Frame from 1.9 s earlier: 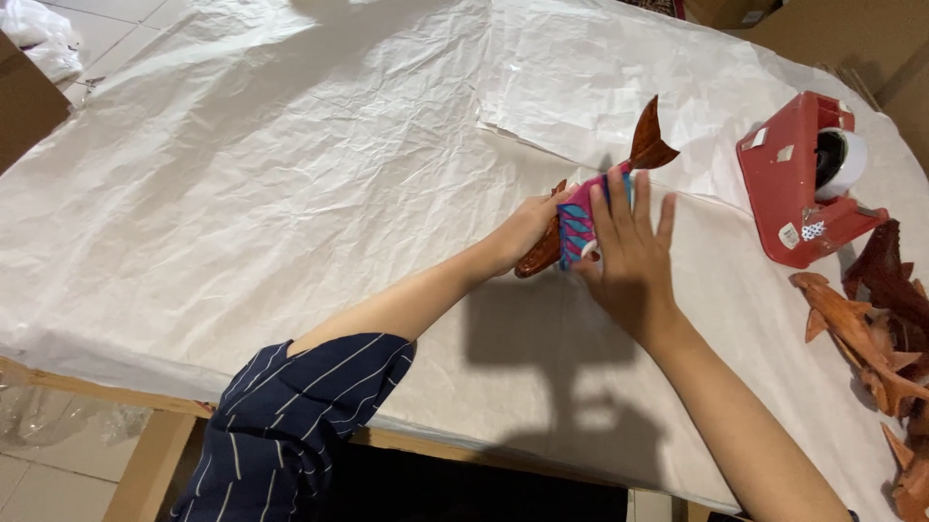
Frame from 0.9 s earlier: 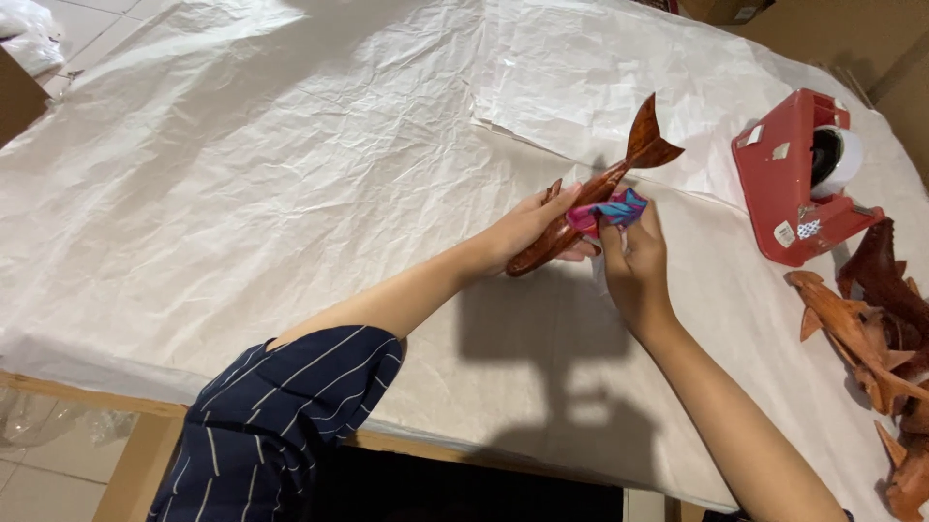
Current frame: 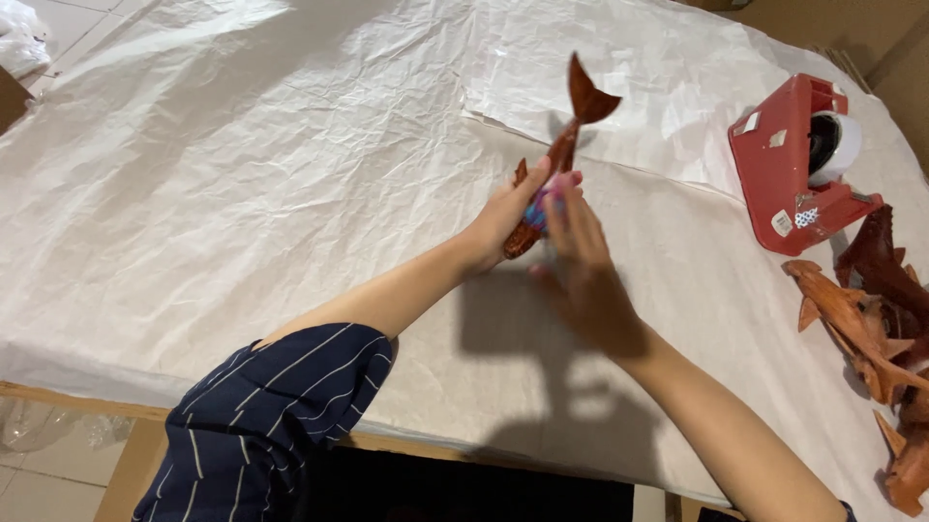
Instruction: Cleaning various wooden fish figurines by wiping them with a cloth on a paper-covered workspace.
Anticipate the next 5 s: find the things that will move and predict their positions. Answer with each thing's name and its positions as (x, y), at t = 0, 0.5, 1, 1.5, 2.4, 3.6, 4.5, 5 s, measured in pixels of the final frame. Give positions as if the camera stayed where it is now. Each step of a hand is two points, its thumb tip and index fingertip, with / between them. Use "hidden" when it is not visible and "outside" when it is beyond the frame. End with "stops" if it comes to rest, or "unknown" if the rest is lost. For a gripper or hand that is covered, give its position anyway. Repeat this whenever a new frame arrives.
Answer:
dark wooden whale figurine: (555, 165) (556, 173) (539, 168) (542, 173) (574, 198) (576, 199) (575, 228) (565, 225)
pink and blue patterned cloth: (547, 203) (550, 204) (532, 227) (567, 211) (605, 215) (598, 222) (615, 202) (594, 227)
left hand: (564, 150)/(566, 170) (557, 165)/(572, 175) (517, 140)/(584, 175) (553, 160)/(565, 183) (598, 187)/(598, 173) (601, 197)/(590, 170) (604, 210)/(607, 201) (600, 206)/(600, 197)
right hand: (529, 264)/(545, 193) (533, 274)/(541, 201) (533, 261)/(516, 249) (560, 233)/(547, 230) (603, 206)/(607, 200) (602, 204)/(589, 195) (634, 198)/(635, 186) (585, 233)/(597, 217)

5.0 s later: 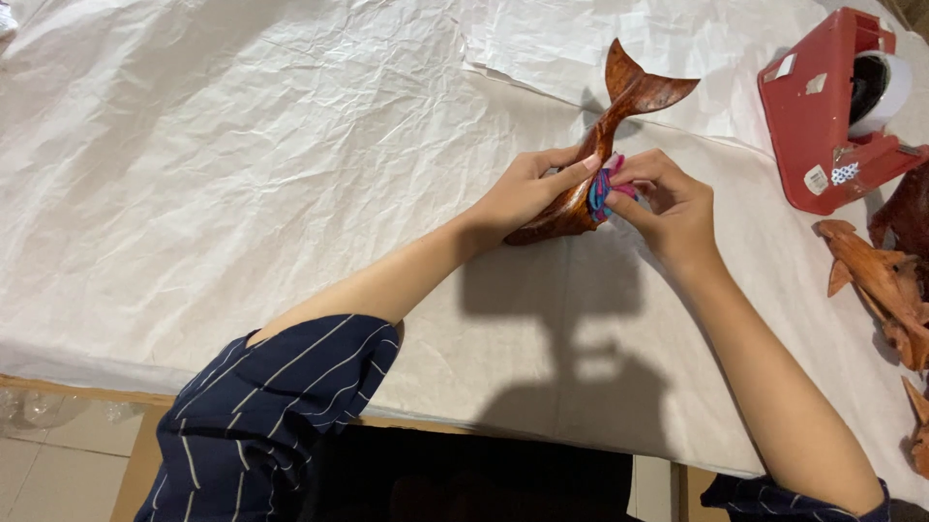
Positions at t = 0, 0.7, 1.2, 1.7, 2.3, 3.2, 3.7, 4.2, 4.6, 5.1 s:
dark wooden whale figurine: (578, 188) (601, 201) (609, 191) (623, 192) (632, 185) (614, 155) (604, 151) (425, 40) (327, 92) (331, 100)
pink and blue patterned cloth: (608, 188) (641, 170) (656, 172) (663, 170) (690, 158) (656, 174) (727, 161) (710, 153) (697, 155) (690, 157)
left hand: (620, 166)/(617, 155) (623, 194)/(624, 171) (625, 227)/(618, 162) (625, 218)/(623, 200) (630, 237)/(627, 160) (587, 129)/(580, 206) (604, 150)/(582, 176) (414, 75)/(445, 31) (362, 150)/(349, 74) (313, 155)/(335, 100)
right hand: (599, 196)/(612, 178) (642, 161)/(657, 154) (660, 152)/(658, 155) (665, 157)/(627, 143) (702, 146)/(665, 136) (678, 139)/(637, 157) (761, 145)/(719, 125) (735, 139)/(699, 131) (720, 137)/(683, 138) (714, 138)/(680, 142)

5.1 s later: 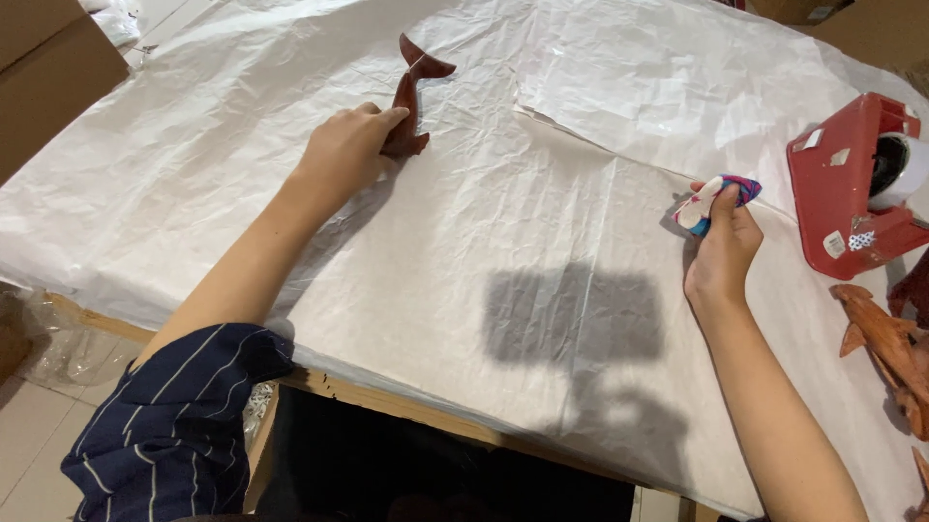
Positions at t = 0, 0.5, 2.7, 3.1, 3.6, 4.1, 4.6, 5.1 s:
dark wooden whale figurine: (402, 116) (369, 131) (388, 119) stops
pink and blue patterned cloth: (711, 202) (706, 201) (709, 215) (802, 250) outside (672, 258) (707, 250) (670, 232)
light wooden hammerhead shark figurine: (885, 341) (885, 341) (885, 341) (885, 341) (914, 300) (638, 228) (607, 228) (611, 262)
left hand: (378, 160)/(404, 117) (301, 93)/(337, 61) outside (610, 318)/(616, 311) (614, 300)/(627, 293) (626, 267)/(644, 260) (606, 195)/(627, 230) (608, 239)/(602, 282)
right hand: (733, 186)/(703, 188) (727, 185)/(694, 188) (699, 210)/(716, 184) (814, 265)/(888, 280) (876, 302)/(915, 293) (640, 254)/(652, 219) (688, 237)/(698, 222) (662, 238)/(674, 209)

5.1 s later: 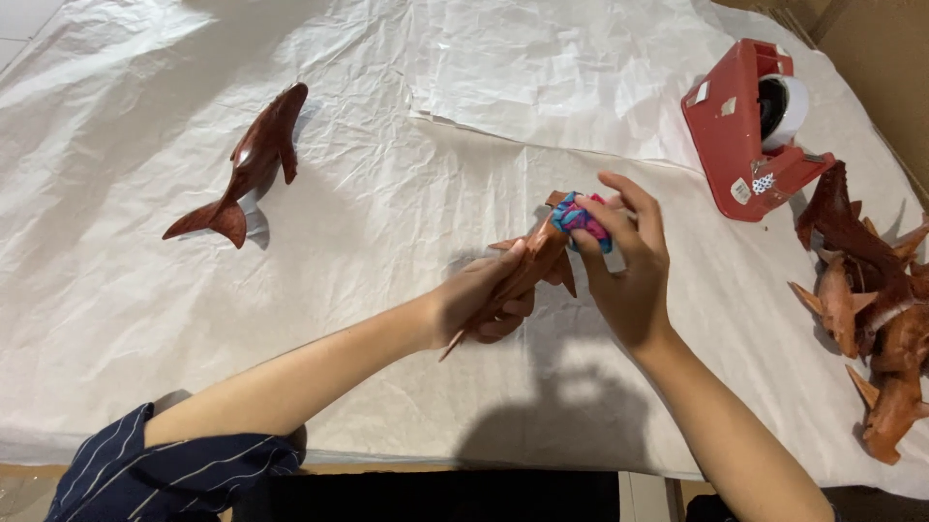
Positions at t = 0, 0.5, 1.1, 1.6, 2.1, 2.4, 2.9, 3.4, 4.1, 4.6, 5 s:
pink and blue patterned cloth: (581, 219) (576, 225) (590, 214) (592, 237) (599, 241) (647, 203) (598, 230) (660, 205) (618, 202) (606, 216) (639, 203)
light wooden hammerhead shark figurine: (531, 261) (536, 270) (558, 275) (561, 278) (545, 265) (552, 256) (535, 254) (546, 259) (534, 242) (540, 262) (525, 237)
left hand: (524, 237)/(529, 281) (529, 246)/(529, 283) (549, 276)/(545, 303) (551, 279)/(552, 310) (545, 281)/(543, 256) (549, 279)/(542, 239) (552, 275)/(543, 234) (545, 285)/(545, 257) (533, 251)/(558, 267) (532, 256)/(516, 293) (519, 229)/(544, 274)
right hand: (575, 227)/(580, 195) (571, 226)/(568, 207) (596, 212)/(578, 235) (594, 220)/(612, 263) (614, 225)/(621, 221) (650, 191)/(646, 183) (588, 247)/(576, 214) (673, 205)/(679, 177) (625, 197)/(620, 178) (606, 234)/(601, 183) (651, 218)/(640, 181)

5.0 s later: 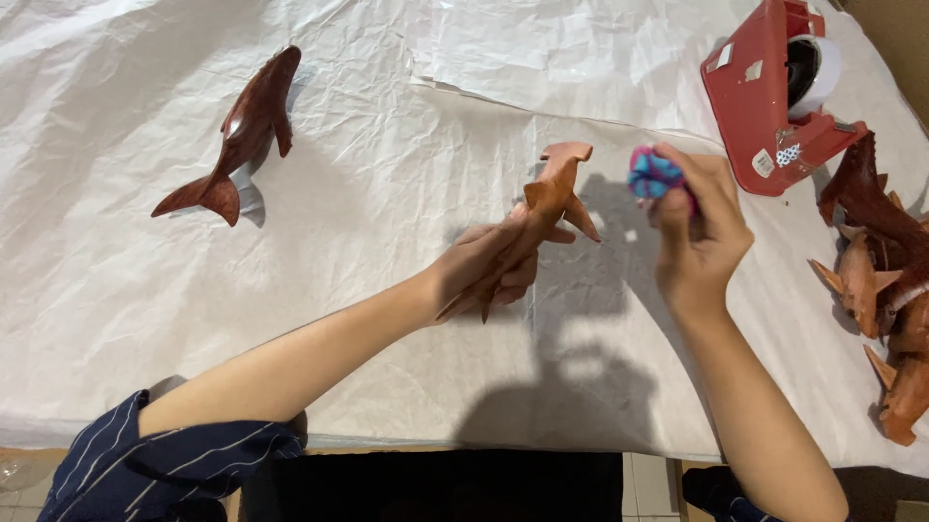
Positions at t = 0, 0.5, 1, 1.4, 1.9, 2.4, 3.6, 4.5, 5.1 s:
pink and blue patterned cloth: (656, 175) (646, 189) (603, 191) (591, 188) (612, 199) (620, 210) (673, 156) (554, 225) (513, 276)
light wooden hammerhead shark figurine: (540, 215) (563, 241) (553, 239) (546, 229) (547, 231) (559, 226) (547, 190) (552, 202) (553, 208)
left hand: (526, 205)/(553, 252) (545, 235)/(592, 278) (534, 226)/(542, 276) (528, 203)/(533, 257) (521, 209)/(534, 259) (536, 201)/(526, 262) (532, 204)/(533, 225) (527, 213)/(547, 244) (528, 218)/(550, 232)
right hand: (670, 193)/(657, 151) (661, 195)/(657, 177) (594, 206)/(595, 186) (599, 202)/(590, 189) (606, 207)/(613, 191) (621, 189)/(607, 188) (691, 165)/(696, 128) (573, 237)/(551, 230) (511, 282)/(511, 277)

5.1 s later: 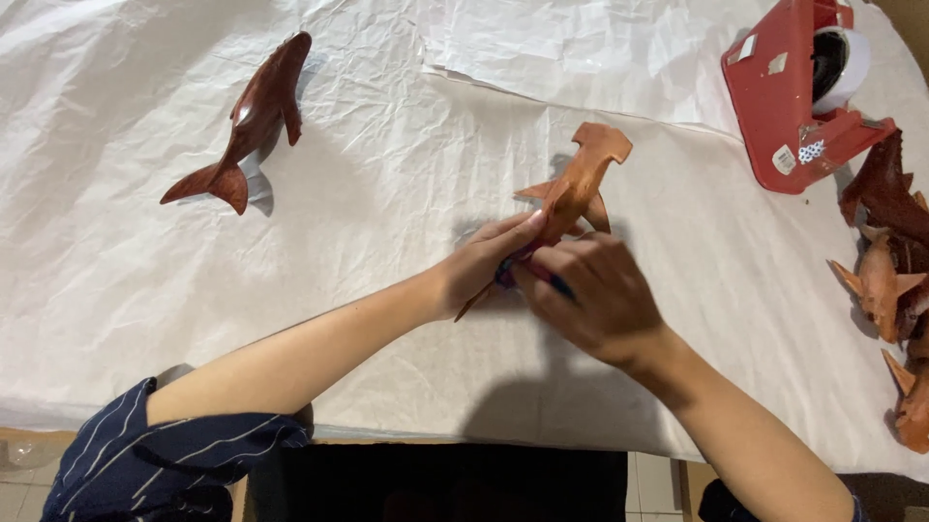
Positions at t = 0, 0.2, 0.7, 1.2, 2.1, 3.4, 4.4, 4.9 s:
pink and blue patterned cloth: (523, 271) (547, 240) (563, 209) (531, 246) (675, 170) (595, 203) (539, 237) (497, 271)
light wooden hammerhead shark figurine: (565, 203) (559, 189) (556, 175) (548, 189) (562, 208) (552, 212) (549, 196) (531, 180)
left hand: (539, 213)/(560, 227) (544, 201)/(573, 213) (532, 195)/(577, 201) (534, 186)/(562, 232) (541, 214)/(551, 238) (542, 210)/(564, 238) (536, 200)/(566, 213) (516, 190)/(544, 194)
right hand: (520, 277)/(520, 272) (558, 237)/(564, 235) (579, 223)/(591, 226) (540, 254)/(531, 249) (693, 175)/(696, 156) (578, 218)/(588, 201) (552, 246)/(532, 240) (509, 285)/(496, 278)

